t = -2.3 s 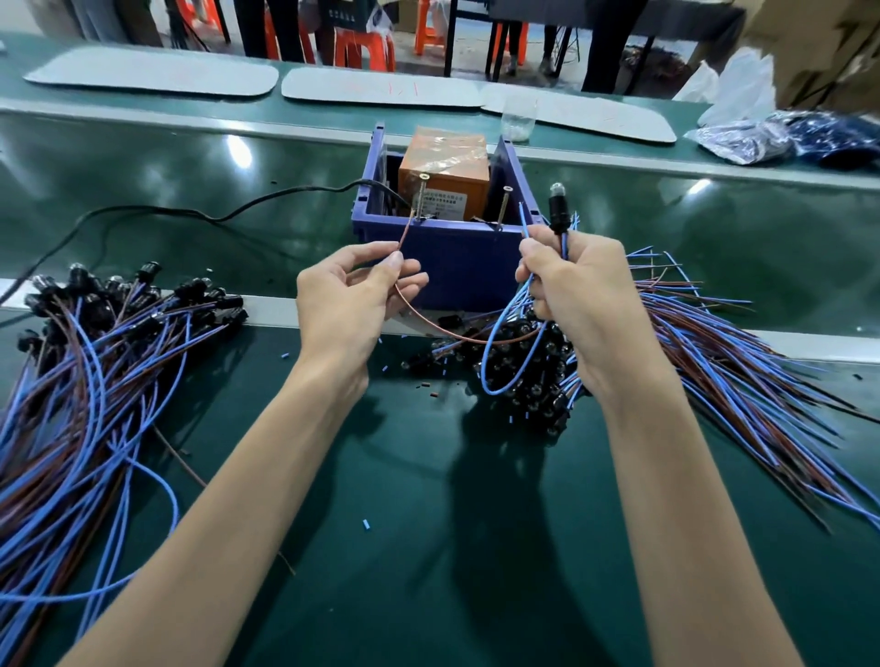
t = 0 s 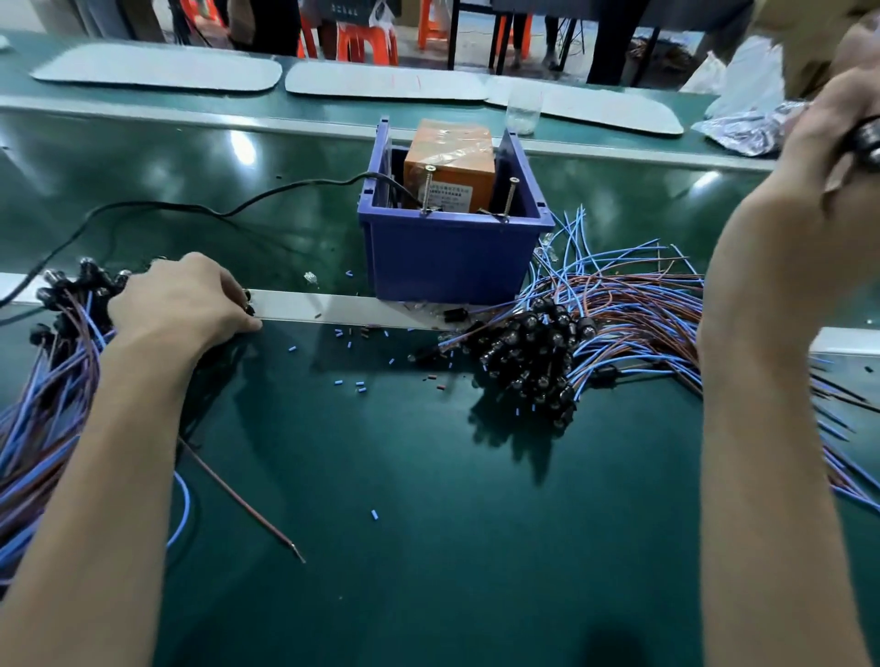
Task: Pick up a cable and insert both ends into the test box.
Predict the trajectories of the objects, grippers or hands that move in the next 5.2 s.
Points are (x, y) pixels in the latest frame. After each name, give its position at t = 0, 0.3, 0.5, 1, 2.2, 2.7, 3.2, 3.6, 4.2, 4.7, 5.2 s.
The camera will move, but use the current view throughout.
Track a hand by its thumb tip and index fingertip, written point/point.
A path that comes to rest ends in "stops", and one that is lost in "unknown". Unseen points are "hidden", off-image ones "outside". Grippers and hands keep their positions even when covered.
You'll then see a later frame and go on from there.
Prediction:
lamp cable with blue and brown wires: hidden (630, 250) (588, 301) hidden hidden hidden hidden hidden hidden hidden hidden
lamp cable with blue and brown wires: hidden hidden hidden (467, 198) (560, 376) (542, 368) (541, 362) (534, 348) (537, 347) (531, 355) (531, 346)
left hand: (267, 325)/(246, 301) (254, 331)/(234, 304) (254, 319)/(248, 302) (455, 223)/(465, 175) (530, 249)/(541, 310) (426, 217)/(462, 230) (468, 237)/(467, 296) (427, 239)/(398, 289) (405, 232)/(437, 236) (394, 244)/(432, 228) (381, 236)/(414, 220)

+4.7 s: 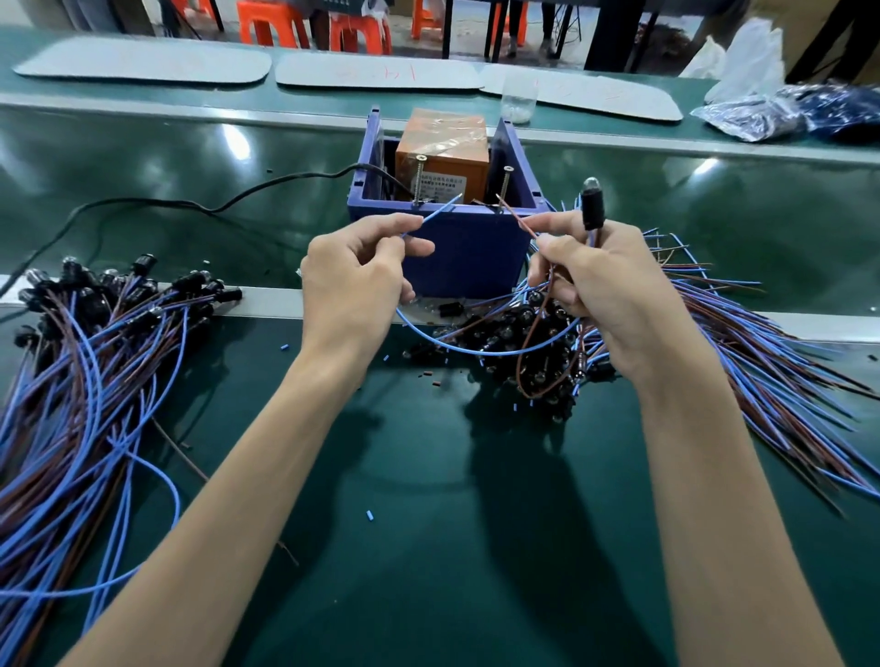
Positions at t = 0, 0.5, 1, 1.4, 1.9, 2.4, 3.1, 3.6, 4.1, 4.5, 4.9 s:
lamp cable with blue and brown wires: (528, 349) (528, 340) (526, 326) (522, 327) (519, 333) (520, 335) (519, 331) (608, 226) (717, 98) (616, 290) hidden
left hand: (385, 237)/(424, 219) (371, 228)/(404, 211) (341, 214)/(374, 187) (342, 215)/(374, 189) (346, 226)/(386, 203) (350, 230)/(390, 211) (343, 244)/(368, 240) (259, 333)/(219, 322) (239, 350)/(227, 324) (223, 358)/(223, 336) (350, 206)/(347, 174)
right hand: (539, 239)/(519, 229) (560, 237)/(536, 226) (569, 234)/(543, 219) (571, 226)/(549, 212) (561, 231)/(533, 217) (563, 232)/(532, 218) (598, 179)/(553, 266) unknown

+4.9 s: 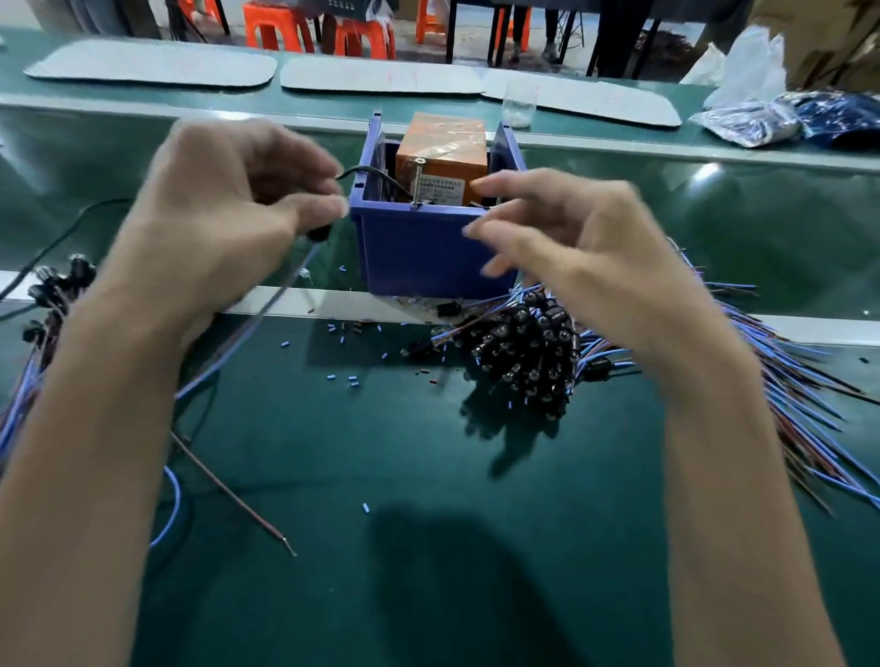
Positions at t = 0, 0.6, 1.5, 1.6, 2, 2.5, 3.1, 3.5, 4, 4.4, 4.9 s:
lamp cable with blue and brown wires: (261, 314) (487, 208) (537, 383) (538, 383) (517, 355) (539, 331) (520, 332) (520, 333) (515, 342) stops
left hand: (350, 206)/(347, 175) (400, 193)/(495, 247) (479, 238)/(489, 278) (477, 239)/(489, 277) (414, 242)/(439, 231) (365, 215)/(370, 182) (359, 237)/(373, 211) (349, 235)/(372, 214) (351, 240)/(379, 220) stops
right hand: (482, 237)/(467, 194) (550, 128)/(523, 147) (500, 224)/(524, 230) (490, 236)/(506, 240) (529, 220)/(527, 237) (562, 238)/(534, 213) (560, 233)/(554, 208) (558, 231)/(528, 240) (542, 232)/(514, 241) (542, 233)/(510, 216) (546, 239)/(511, 223)

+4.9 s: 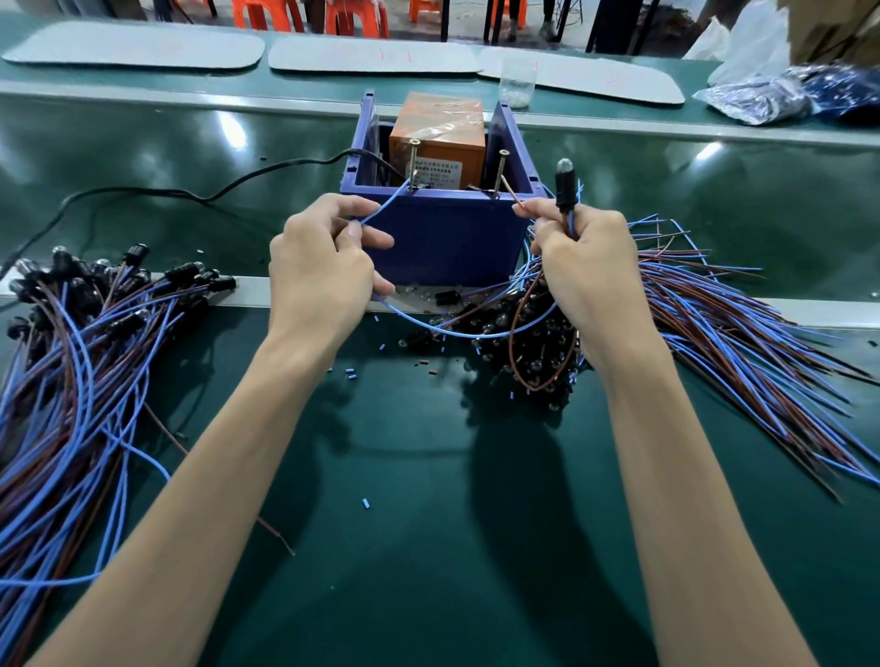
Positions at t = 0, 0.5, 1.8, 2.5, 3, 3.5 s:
lamp cable with blue and brown wires: (514, 331) (517, 326) (528, 322) (500, 387) (608, 242) (714, 99)
left hand: (342, 228)/(375, 211) (336, 224)/(374, 212) (333, 220)/(370, 212) (329, 284)/(349, 302) (246, 330)/(230, 309) (231, 304)/(216, 288)
right hand: (548, 223)/(510, 207) (547, 222)/(511, 211) (544, 220)/(544, 254) (587, 152)/(538, 247) unknown

